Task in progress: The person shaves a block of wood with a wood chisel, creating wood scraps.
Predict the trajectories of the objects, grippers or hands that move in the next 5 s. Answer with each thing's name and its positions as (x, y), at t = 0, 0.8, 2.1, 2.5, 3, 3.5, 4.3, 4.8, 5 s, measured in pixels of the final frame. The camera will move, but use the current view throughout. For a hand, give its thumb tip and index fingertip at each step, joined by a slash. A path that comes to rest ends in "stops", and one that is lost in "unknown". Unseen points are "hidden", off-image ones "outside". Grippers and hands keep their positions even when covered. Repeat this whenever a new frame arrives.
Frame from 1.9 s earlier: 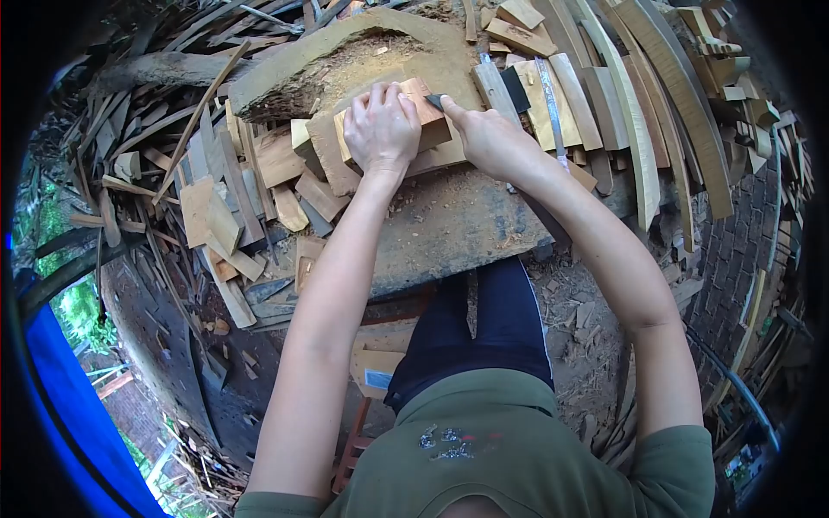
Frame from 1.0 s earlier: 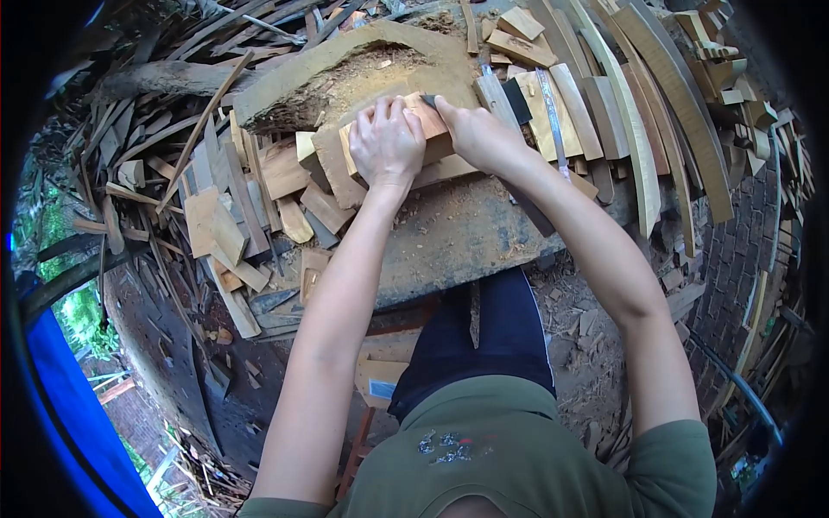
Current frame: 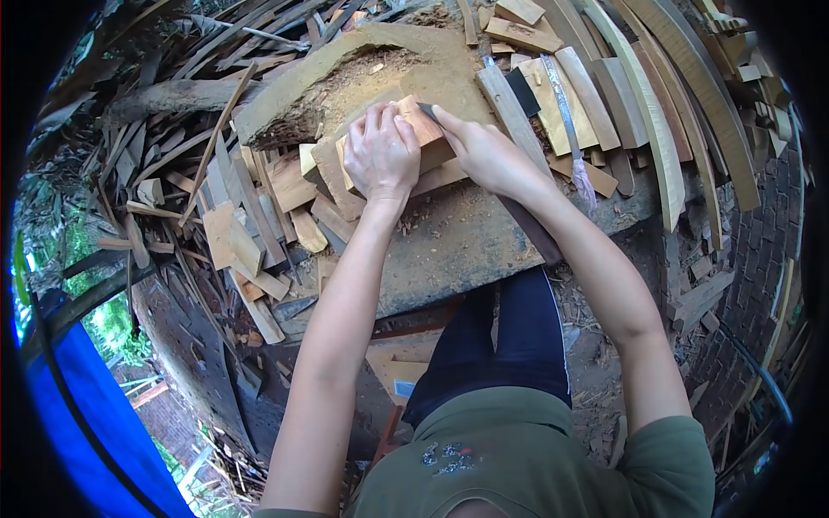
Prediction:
wood chisel with dark handle: (494, 183) (511, 218) (504, 190) (512, 201) (504, 190) (500, 181) (510, 189) (511, 200) (504, 188)
right hand: (445, 126)/(435, 107) (472, 166)/(459, 135) (465, 150)/(445, 122) (464, 148)/(447, 121) (464, 140)/(448, 116) (456, 136)/(439, 114) (463, 143)/(442, 116) (461, 151)/(446, 125) (454, 138)/(441, 114)

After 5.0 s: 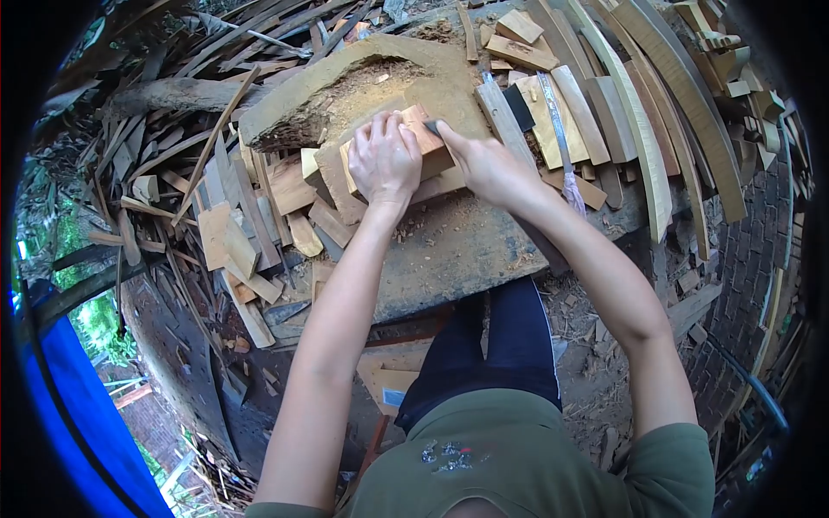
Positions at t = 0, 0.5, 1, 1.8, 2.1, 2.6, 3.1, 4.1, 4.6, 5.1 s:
wood chisel with dark handle: (500, 196) (487, 173) (500, 189) (508, 219) (503, 215) (499, 211) (488, 177) (505, 200) (509, 201) (504, 187)
right hand: (455, 147)/(444, 124) (447, 129)/(437, 107) (462, 146)/(443, 121) (466, 165)/(453, 139) (470, 164)/(455, 141) (465, 158)/(450, 134) (453, 139)/(438, 113) (467, 162)/(438, 125) (470, 161)/(450, 136) (458, 143)/(437, 118)

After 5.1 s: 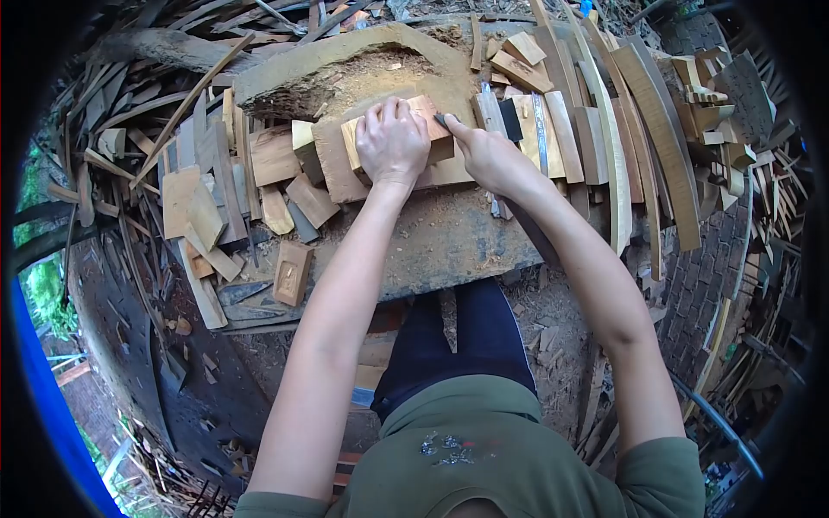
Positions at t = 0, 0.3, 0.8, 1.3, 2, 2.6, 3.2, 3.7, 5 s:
wood chisel with dark handle: (501, 188) (492, 173) (503, 182) (488, 161) (486, 148) (522, 184) (504, 161) (517, 177) (538, 173)
left hand: (413, 113)/(402, 104) (413, 113)/(403, 103) (412, 115)/(402, 104) (413, 114)/(403, 104) (413, 112)/(402, 103) (425, 166)/(386, 123) (426, 171)/(386, 121) unknown
right hand: (467, 141)/(449, 114) (459, 130)/(445, 106) (465, 136)/(448, 114) (458, 123)/(438, 97) (442, 105)/(435, 94) (489, 151)/(460, 125) (467, 131)/(436, 106) (481, 140)/(452, 118) (500, 140)/(480, 115)

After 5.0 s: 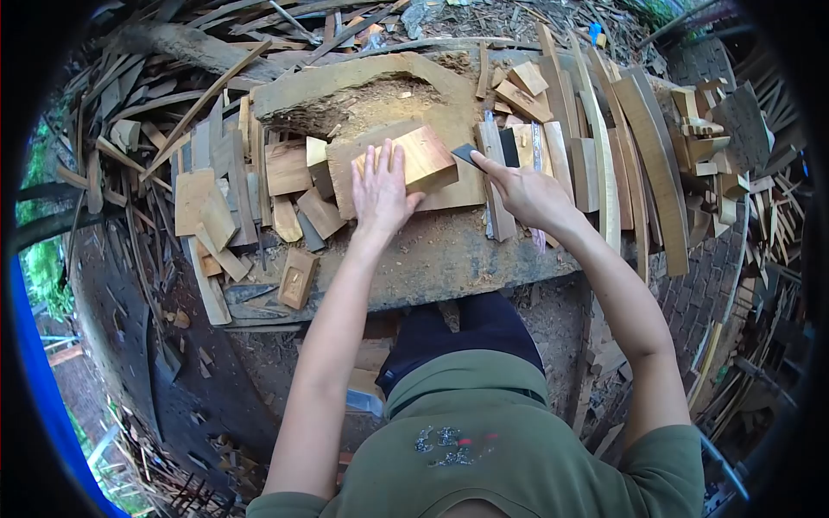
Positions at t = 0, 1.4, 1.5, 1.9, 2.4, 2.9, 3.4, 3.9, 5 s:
wood chisel with dark handle: (526, 206) (506, 232) (496, 218) (503, 225) (505, 225) (512, 227) (510, 227) (489, 201) (491, 212)
left hand: (418, 197)/(395, 145) (430, 196)/(401, 130) stops
right hand: (494, 175)/(478, 150) (481, 195)/(468, 170) (477, 187)/(465, 161) (484, 196)/(469, 168) (491, 200)/(469, 169) (495, 204)/(472, 169) (496, 198)/(472, 164) (475, 182)/(455, 152) (473, 175)/(459, 153)

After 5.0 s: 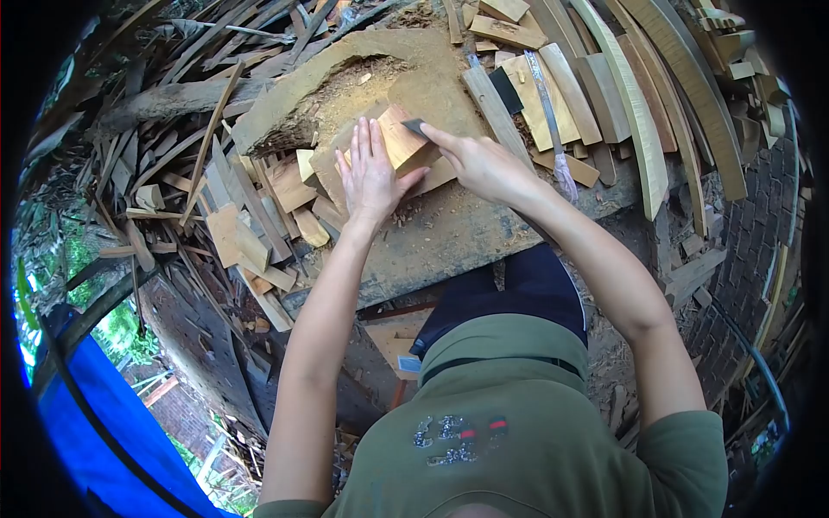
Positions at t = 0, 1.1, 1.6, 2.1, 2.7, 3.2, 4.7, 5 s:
light wooden block: (385, 146) hidden (385, 149) (385, 148) (387, 148) (388, 149) (381, 171) (392, 198)
wood chisel with dark handle: (484, 183) (495, 178) (485, 167) (474, 147) (480, 173) (474, 162) (512, 185) (494, 204)
right hand: (449, 149)/(431, 127) (462, 154)/(423, 125) (451, 145)/(414, 117) (438, 125)/(405, 102) (442, 142)/(426, 121) (430, 129)/(415, 108) (475, 145)/(484, 126) (438, 174)/(443, 141)

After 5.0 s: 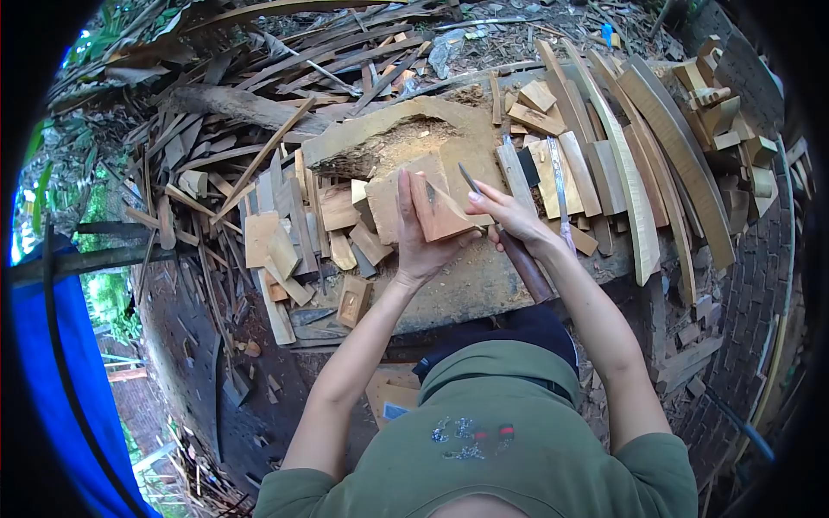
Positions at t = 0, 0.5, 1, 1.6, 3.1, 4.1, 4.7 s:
light wooden block: (435, 210) (436, 204) (403, 202) (420, 195) (418, 193) (419, 180) (419, 185)
wood chisel with dark handle: (508, 233) (515, 219) (494, 219) (491, 200) (484, 211) (488, 228) (484, 225)
left hand: (477, 237)/(398, 172) (406, 228)/(379, 182) (371, 223)/(382, 203) (401, 220)/(391, 214) (444, 208)/(409, 168) (427, 158)/(423, 156) (429, 158)/(421, 160)
right hand: (472, 196)/(477, 185) (478, 179)/(486, 154) (452, 198)/(456, 150) (457, 180)/(469, 151) (462, 195)/(475, 163) (471, 218)/(466, 191) (470, 215)/(462, 190)

